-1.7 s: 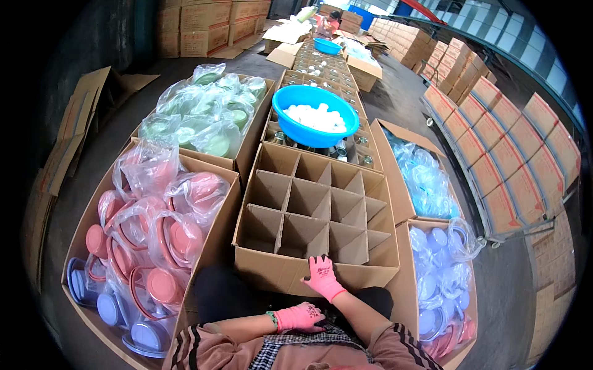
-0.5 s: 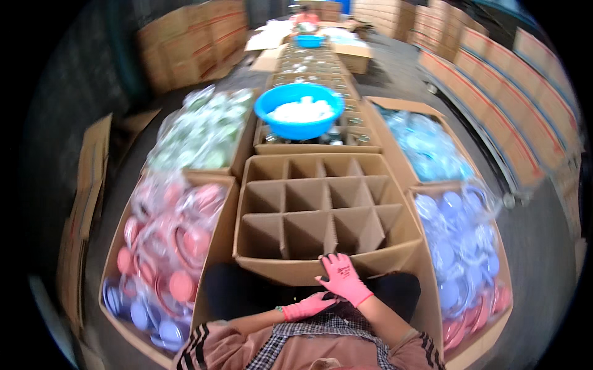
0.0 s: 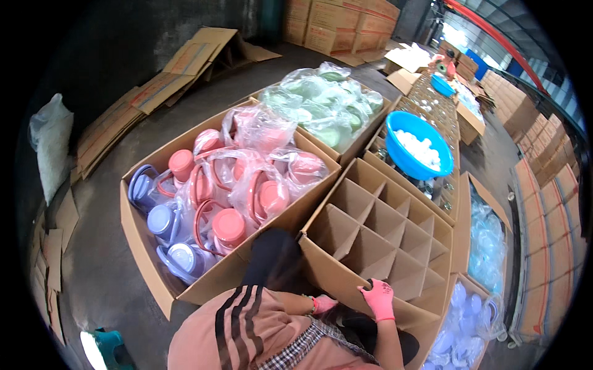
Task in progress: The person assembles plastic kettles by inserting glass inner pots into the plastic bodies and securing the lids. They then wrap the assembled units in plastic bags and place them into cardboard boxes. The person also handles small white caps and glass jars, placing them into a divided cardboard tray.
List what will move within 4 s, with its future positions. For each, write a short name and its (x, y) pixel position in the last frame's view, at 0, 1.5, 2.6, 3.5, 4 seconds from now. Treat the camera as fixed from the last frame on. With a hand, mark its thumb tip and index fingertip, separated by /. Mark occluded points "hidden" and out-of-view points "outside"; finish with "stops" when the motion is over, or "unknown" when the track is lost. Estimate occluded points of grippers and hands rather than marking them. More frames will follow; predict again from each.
empty cardboard box with dividers: (380, 245) (429, 271) (491, 341) (485, 357) hidden
right hand: (357, 289)/(370, 283) (377, 315)/(393, 317) outside (490, 362)/(506, 364) unknown

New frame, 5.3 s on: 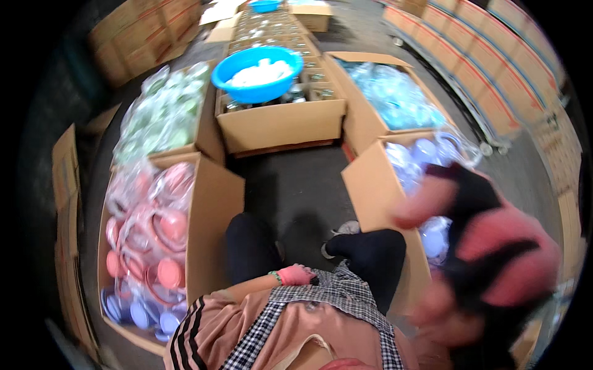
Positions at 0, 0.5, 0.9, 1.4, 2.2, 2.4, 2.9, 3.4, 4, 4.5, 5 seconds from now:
pink plastic lid with handle: (171, 225) (171, 225) (171, 225) (138, 213) (166, 224) stops
left hand: (309, 288)/(313, 277) (217, 224)/(206, 211) (175, 247)/(160, 245) (140, 231)/(141, 230) (320, 273)/(317, 262) (308, 264)/(296, 253) (293, 286)/(292, 293) (296, 279)/(295, 284) (286, 290)/(282, 293) (297, 291)/(293, 291) (308, 282)/(302, 280)
right hand: (436, 330)/(458, 294) (428, 203)/(436, 188) (409, 226)/(422, 217) (411, 224)/(421, 215) (402, 225)/(415, 219) (401, 226)/(410, 220) (402, 219)/(408, 217) (401, 218)/(406, 220) (400, 253)/(415, 244) (437, 252)/(448, 257) (436, 244)/(444, 246)

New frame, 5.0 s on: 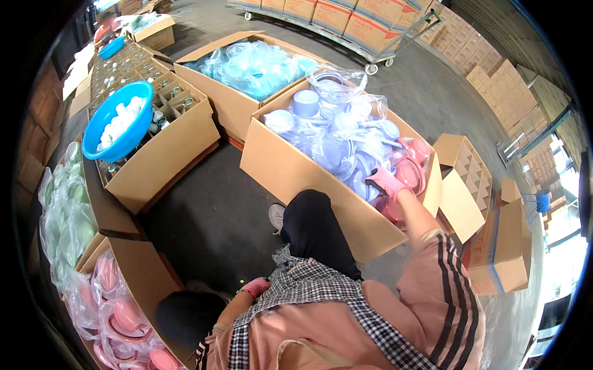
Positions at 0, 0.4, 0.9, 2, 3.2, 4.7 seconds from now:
left hand: (275, 282)/(270, 283) (274, 281)/(266, 281) (278, 295)/(277, 299) (295, 296)/(299, 300) (246, 253)/(253, 257) (84, 182)/(90, 179)
right hand: (365, 177)/(374, 174) (361, 179)/(370, 175) (340, 203)/(348, 185) (349, 195)/(354, 188) (305, 165)/(311, 153) (169, 148)/(164, 138)

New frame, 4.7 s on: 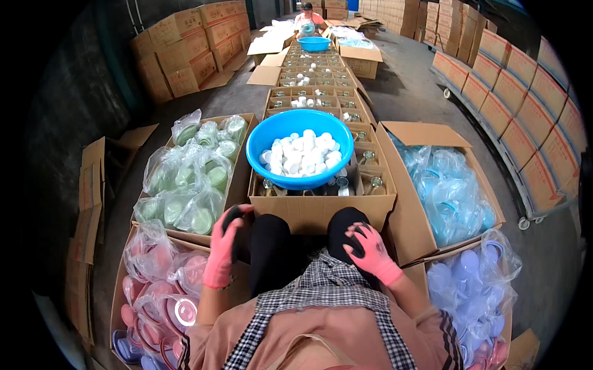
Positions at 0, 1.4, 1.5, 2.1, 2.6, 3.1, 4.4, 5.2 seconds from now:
blue basin of white caps: (299, 149) (321, 102) stops
small white cap: hidden (341, 171) (341, 171) (341, 171) (353, 169) hidden (375, 176) (375, 176)
small white cap: hidden (330, 178) (330, 178) (330, 178) (312, 169) (292, 159) hidden hidden
left hand: (246, 219)/(253, 213) (311, 116)/(307, 113) (316, 118)/(310, 110) (322, 187)/(324, 182) (332, 185)/(333, 181) (297, 164)/(291, 158) (279, 185)/(270, 175) (300, 170)/(287, 160)
right hand: (349, 249)/(351, 235) (359, 245)/(361, 238) (359, 249)/(361, 244) (356, 186)/(360, 184) (353, 173)/(364, 168) (368, 192)/(379, 180) (340, 188)/(349, 178) (333, 190)/(338, 188)

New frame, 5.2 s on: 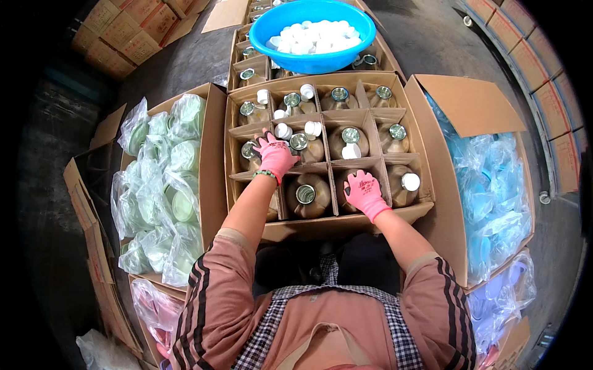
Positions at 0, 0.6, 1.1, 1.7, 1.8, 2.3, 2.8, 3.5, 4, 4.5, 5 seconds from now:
small white cap: (351, 152) (351, 148) (400, 122) (392, 129) (394, 130) stops
small white cap: (313, 129) (313, 129) (313, 129) (313, 129) (313, 129) (334, 130) (355, 132) (353, 135) stops
small white cap: (286, 159) (286, 159) (286, 159) (286, 159) (286, 159) (286, 159) hidden hidden (256, 149) (254, 149) (250, 148)
left hand: (296, 157)/(275, 142) (292, 151)/(277, 136) (290, 156)/(280, 137) (316, 204)/(309, 187) (320, 202)/(310, 184) (322, 202)/(315, 177) (301, 165)/(289, 153) (263, 148)/(251, 137) (265, 154)/(251, 143) (278, 123)/(267, 112) (292, 116)/(284, 109)
right hand: (346, 185)/(352, 180) (342, 152)/(358, 149) (392, 130)/(406, 118) (386, 133)/(395, 125) (386, 133)/(398, 125) (314, 132)/(310, 123) (352, 142)/(358, 125) (341, 138)/(350, 127) (284, 143)/(283, 121) (301, 156)/(297, 137) (292, 150)/(299, 138)

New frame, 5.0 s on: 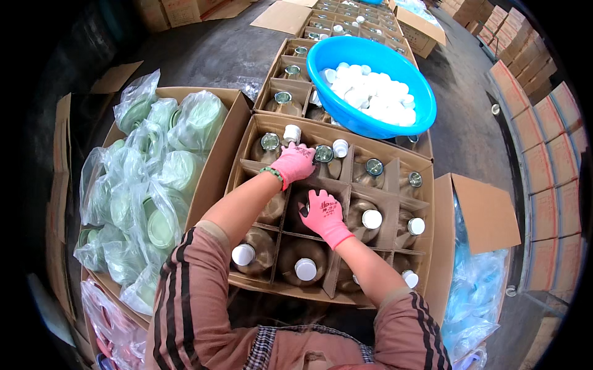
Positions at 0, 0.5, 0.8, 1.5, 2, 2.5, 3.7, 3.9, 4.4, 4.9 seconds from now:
small white cap: (306, 159) (310, 152) (269, 124) (267, 132) (266, 139) stops
small white cap: (340, 148) (338, 147) (334, 149) (325, 152) stops
small white cap: (292, 134) (292, 134) (292, 134) (292, 134) (300, 138) (309, 142) (374, 165) stops
small white cap: hidden hidden hidden hidden hidden hidden hidden hidden (379, 104) (423, 158)
left hand: (313, 168)/(306, 154) (313, 155)/(301, 134) (279, 132)/(263, 113) (281, 153)/(275, 130) (292, 135)/(295, 122) (310, 159)/(300, 134) (312, 290)/(315, 271) (319, 296)/(322, 276) (315, 301)/(320, 282) (315, 310)/(319, 289)
right hand: (301, 208)/(312, 196) (340, 153)/(343, 142) (336, 150)/(334, 142) (315, 160)/(321, 143) (312, 163)/(316, 145) (324, 146)/(329, 140) (361, 145)/(368, 131) (369, 107)/(381, 102) (371, 109)/(378, 101) (417, 163)/(432, 150)

